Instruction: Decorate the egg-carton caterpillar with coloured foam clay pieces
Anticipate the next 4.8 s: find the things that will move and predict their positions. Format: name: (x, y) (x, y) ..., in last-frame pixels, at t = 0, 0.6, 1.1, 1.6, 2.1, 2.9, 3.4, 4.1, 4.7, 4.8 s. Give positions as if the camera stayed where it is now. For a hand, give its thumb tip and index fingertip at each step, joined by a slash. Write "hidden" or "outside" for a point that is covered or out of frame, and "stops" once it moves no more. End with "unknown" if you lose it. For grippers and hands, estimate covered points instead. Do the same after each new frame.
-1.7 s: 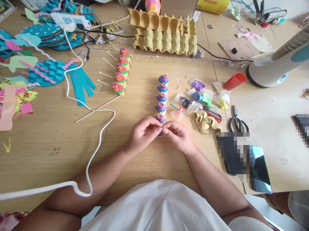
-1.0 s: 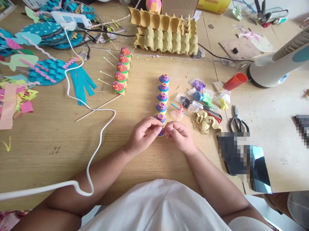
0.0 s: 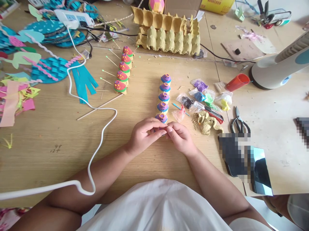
left hand: (165, 131)/(167, 128) (164, 127)/(164, 129) (162, 124)/(159, 122) (158, 119)/(157, 119) (156, 117)/(160, 119) (157, 119)/(158, 123) (157, 119)/(155, 121) (160, 121)/(158, 123) (155, 116)/(154, 118) (155, 116)/(154, 118)
right hand: (166, 127)/(167, 136) (167, 126)/(165, 133) (167, 124)/(170, 125) (170, 121)/(170, 123) (173, 119)/(168, 127) (171, 121)/(172, 126) (171, 122)/(173, 125) (169, 123)/(170, 125) (166, 123)/(170, 125) (165, 124)/(170, 126)

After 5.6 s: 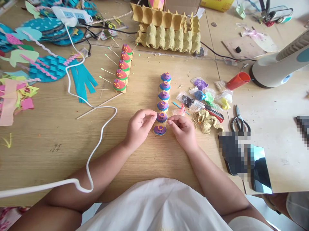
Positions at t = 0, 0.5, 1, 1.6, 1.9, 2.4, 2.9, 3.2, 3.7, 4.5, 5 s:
right hand: (167, 120)/(168, 123) (163, 122)/(167, 124) (163, 122)/(167, 124) (162, 121)/(168, 124) (161, 121)/(169, 124) (172, 114)/(173, 118) (167, 120)/(169, 118) (167, 120)/(170, 121) stops

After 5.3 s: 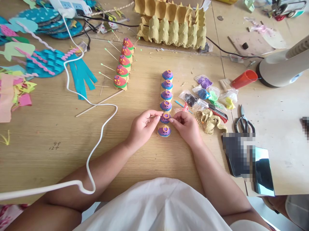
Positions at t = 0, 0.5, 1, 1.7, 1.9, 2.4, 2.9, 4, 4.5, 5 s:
left hand: (160, 116)/(161, 115) (160, 116)/(162, 114) (157, 114)/(162, 116) (151, 117)/(170, 125) (151, 118)/(172, 126) (152, 123)/(172, 131) (146, 116)/(167, 119) (166, 128)/(167, 122) (166, 128)/(167, 126) (164, 127)/(167, 127)
right hand: (168, 118)/(173, 121) (170, 116)/(175, 121) (178, 116)/(175, 117) (170, 127)/(165, 124) (169, 129)/(165, 125) (167, 129)/(161, 123) (178, 120)/(176, 123) (171, 123)/(173, 125) (168, 127)/(168, 130) (168, 128)/(167, 129)

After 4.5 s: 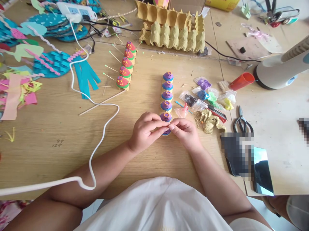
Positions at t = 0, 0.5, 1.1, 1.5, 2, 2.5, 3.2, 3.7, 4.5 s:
purple and blue egg-carton caterpillar: (167, 103) (167, 103) (167, 103) (167, 103) (167, 103) (167, 103) (167, 103) (166, 95) (165, 94)
left hand: (167, 127)/(168, 124) (165, 126)/(168, 125) (165, 121)/(167, 120) (167, 123)/(165, 119) (165, 121)/(164, 121) (163, 117)/(165, 118) (161, 119)/(159, 125) (158, 115)/(157, 118) (160, 116)/(158, 117)
right hand: (168, 125)/(168, 128) (168, 126)/(167, 127) (173, 120)/(171, 124) (170, 122)/(173, 123) (171, 120)/(171, 124) (174, 118)/(172, 122) (171, 122)/(175, 127) (172, 118)/(174, 122) (171, 118)/(172, 121)

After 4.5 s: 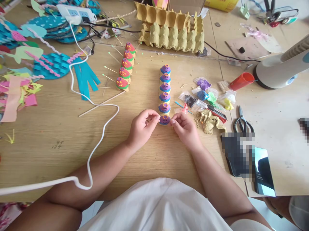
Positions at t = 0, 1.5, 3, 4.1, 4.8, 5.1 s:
left hand: (159, 116)/(158, 117) (160, 118)/(161, 119) (160, 118)/(161, 118) (160, 118)/(161, 118) (163, 123)/(161, 121) (163, 123)/(157, 121)
right hand: (170, 119)/(172, 121) (165, 125)/(167, 123) (168, 123)/(168, 124) (171, 122)/(171, 121) (170, 121)/(169, 119) (171, 122)/(166, 115)

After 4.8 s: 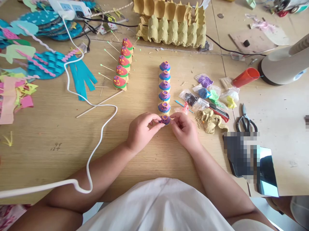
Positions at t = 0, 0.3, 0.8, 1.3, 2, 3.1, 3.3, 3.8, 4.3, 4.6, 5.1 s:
thin blue sculpting tool: (182, 105) (182, 105) (182, 105) (182, 105) (182, 105) (182, 105) (182, 105) (187, 104) (208, 102) (188, 120) (188, 121)
left hand: (163, 123)/(161, 122) (163, 123)/(157, 121) (163, 123)/(156, 120) (164, 123)/(156, 121) (163, 126)/(157, 120) (157, 114)/(155, 113) (156, 114)/(155, 112) (155, 114)/(155, 113) (159, 125)/(161, 114) (160, 125)/(163, 115) (164, 123)/(165, 110)
right hand: (170, 121)/(169, 119) (171, 122)/(165, 115) (171, 122)/(165, 115) (171, 122)/(165, 116) (170, 123)/(165, 115) (192, 111)/(191, 110) (193, 109)/(193, 109) (193, 110)/(192, 110) (196, 111)/(200, 110) (176, 117)/(181, 118) (176, 120)/(176, 121)

